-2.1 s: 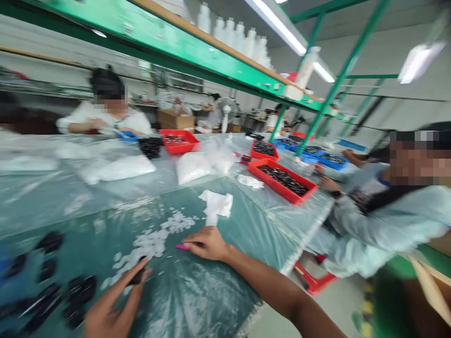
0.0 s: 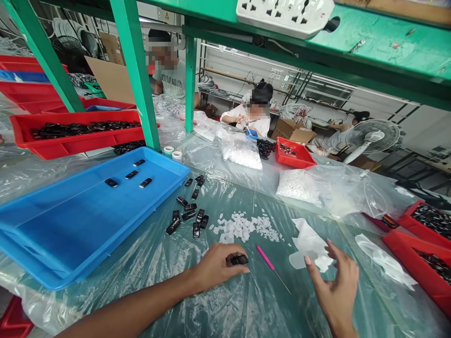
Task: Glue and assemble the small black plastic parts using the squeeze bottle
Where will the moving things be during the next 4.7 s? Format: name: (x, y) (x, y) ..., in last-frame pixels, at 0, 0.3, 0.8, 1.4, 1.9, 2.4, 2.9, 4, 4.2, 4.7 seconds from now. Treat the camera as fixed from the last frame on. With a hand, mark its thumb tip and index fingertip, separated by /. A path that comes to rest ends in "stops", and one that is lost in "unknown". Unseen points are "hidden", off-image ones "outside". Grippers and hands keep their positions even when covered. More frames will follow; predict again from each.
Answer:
translucent squeeze bottle: (300, 259) (300, 259) (300, 263) (278, 263) (276, 269) (275, 272) stops
right hand: (307, 259)/(327, 242) (305, 264)/(312, 245) (298, 266)/(296, 253) (285, 262)/(276, 255) (279, 268)/(271, 262) (277, 268)/(274, 262) (275, 274)/(272, 264) (274, 279)/(275, 266) (276, 280)/(275, 267) (274, 275)/(271, 263)

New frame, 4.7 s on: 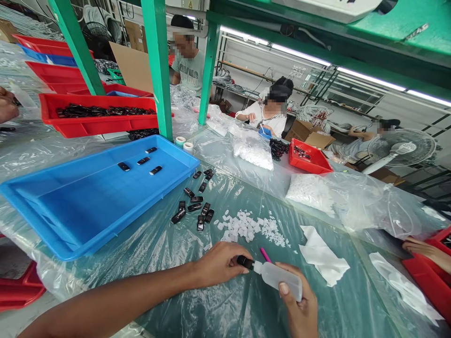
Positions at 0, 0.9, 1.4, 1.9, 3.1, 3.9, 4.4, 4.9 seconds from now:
translucent squeeze bottle: (279, 279) (286, 275) (281, 282) (279, 286) (286, 279) (285, 278) (313, 257) (308, 261)
small black plastic shell: (245, 262) (247, 259) (246, 263) (245, 262) (248, 261) (247, 260) (249, 254) (248, 249)
left hand: (251, 274)/(255, 262) (253, 272)/(256, 261) (252, 275)/(254, 263) (252, 275)/(253, 264) (253, 271)/(256, 260) (252, 270)/(254, 260) (254, 260)/(250, 250) (253, 257)/(250, 250)
right hand: (278, 280)/(276, 268) (293, 274)/(280, 265) (278, 285)/(279, 270) (275, 288)/(280, 275) (294, 279)/(280, 268) (286, 278)/(276, 268) (305, 262)/(312, 250) (302, 268)/(310, 248)

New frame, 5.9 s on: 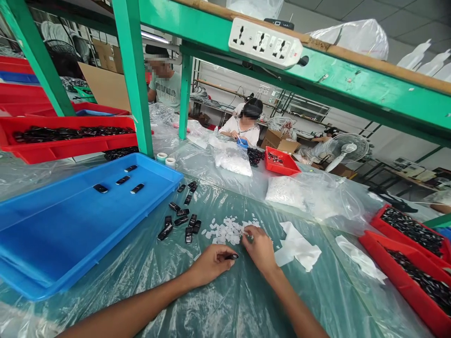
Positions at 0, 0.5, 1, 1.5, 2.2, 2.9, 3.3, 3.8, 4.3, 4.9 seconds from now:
small black plastic shell: (231, 256) (235, 256) (234, 264) (233, 262) (219, 235) (229, 245) (231, 248) (230, 258) stops
left hand: (236, 263)/(238, 261) (239, 262)/(243, 259) (238, 271)/(245, 274) (238, 270)/(241, 277) (228, 236)/(227, 245) (227, 236)/(237, 246) (235, 251)/(238, 257) (239, 264)/(237, 268) (238, 264)/(231, 271) (237, 264)/(228, 272)
right hand: (246, 235)/(245, 233) (248, 262)/(244, 253) (247, 267)/(243, 258) (240, 267)/(238, 257) (246, 247)/(240, 244) (242, 240)/(238, 241) (248, 248)/(246, 246) (244, 256)/(242, 261) (244, 255)/(239, 254) (242, 256)/(237, 254)

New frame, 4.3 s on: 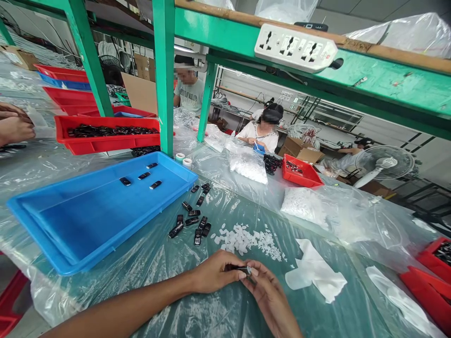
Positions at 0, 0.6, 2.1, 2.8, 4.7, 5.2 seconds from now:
small black plastic shell: (240, 269) (238, 269) (239, 254) (122, 182) stops
small black plastic shell: hidden hidden hidden hidden (236, 214) (222, 220)
left hand: (247, 276)/(239, 283) (246, 276)/(235, 283) (245, 263)/(252, 256) (182, 209)/(187, 201) (237, 222)/(239, 214) (224, 214)/(225, 216)
right hand: (253, 268)/(248, 265) (251, 268)/(246, 265) (259, 266)/(262, 255) (265, 278)/(261, 266) (296, 290)/(293, 283) unknown

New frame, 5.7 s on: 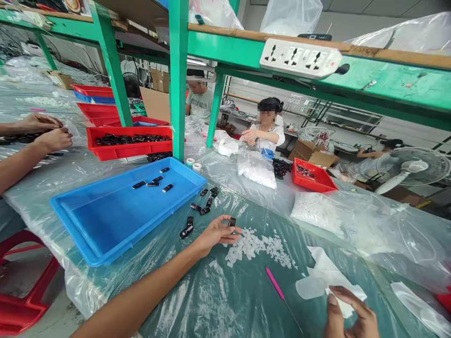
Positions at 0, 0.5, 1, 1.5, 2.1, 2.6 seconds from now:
translucent squeeze bottle: (311, 286) (311, 286) (305, 282) (291, 289) (286, 296) (285, 296)
small black plastic shell: (232, 223) (244, 251) (249, 266) (253, 276) stops
left hand: (237, 227)/(235, 220) (251, 258)/(253, 258) (255, 278)/(258, 268) (258, 288)/(261, 279) stops
right hand: (336, 298)/(342, 294) (319, 299)/(319, 277) (307, 285)/(303, 273) (301, 282)/(286, 280) (290, 286)/(285, 288) (290, 290)/(285, 289)

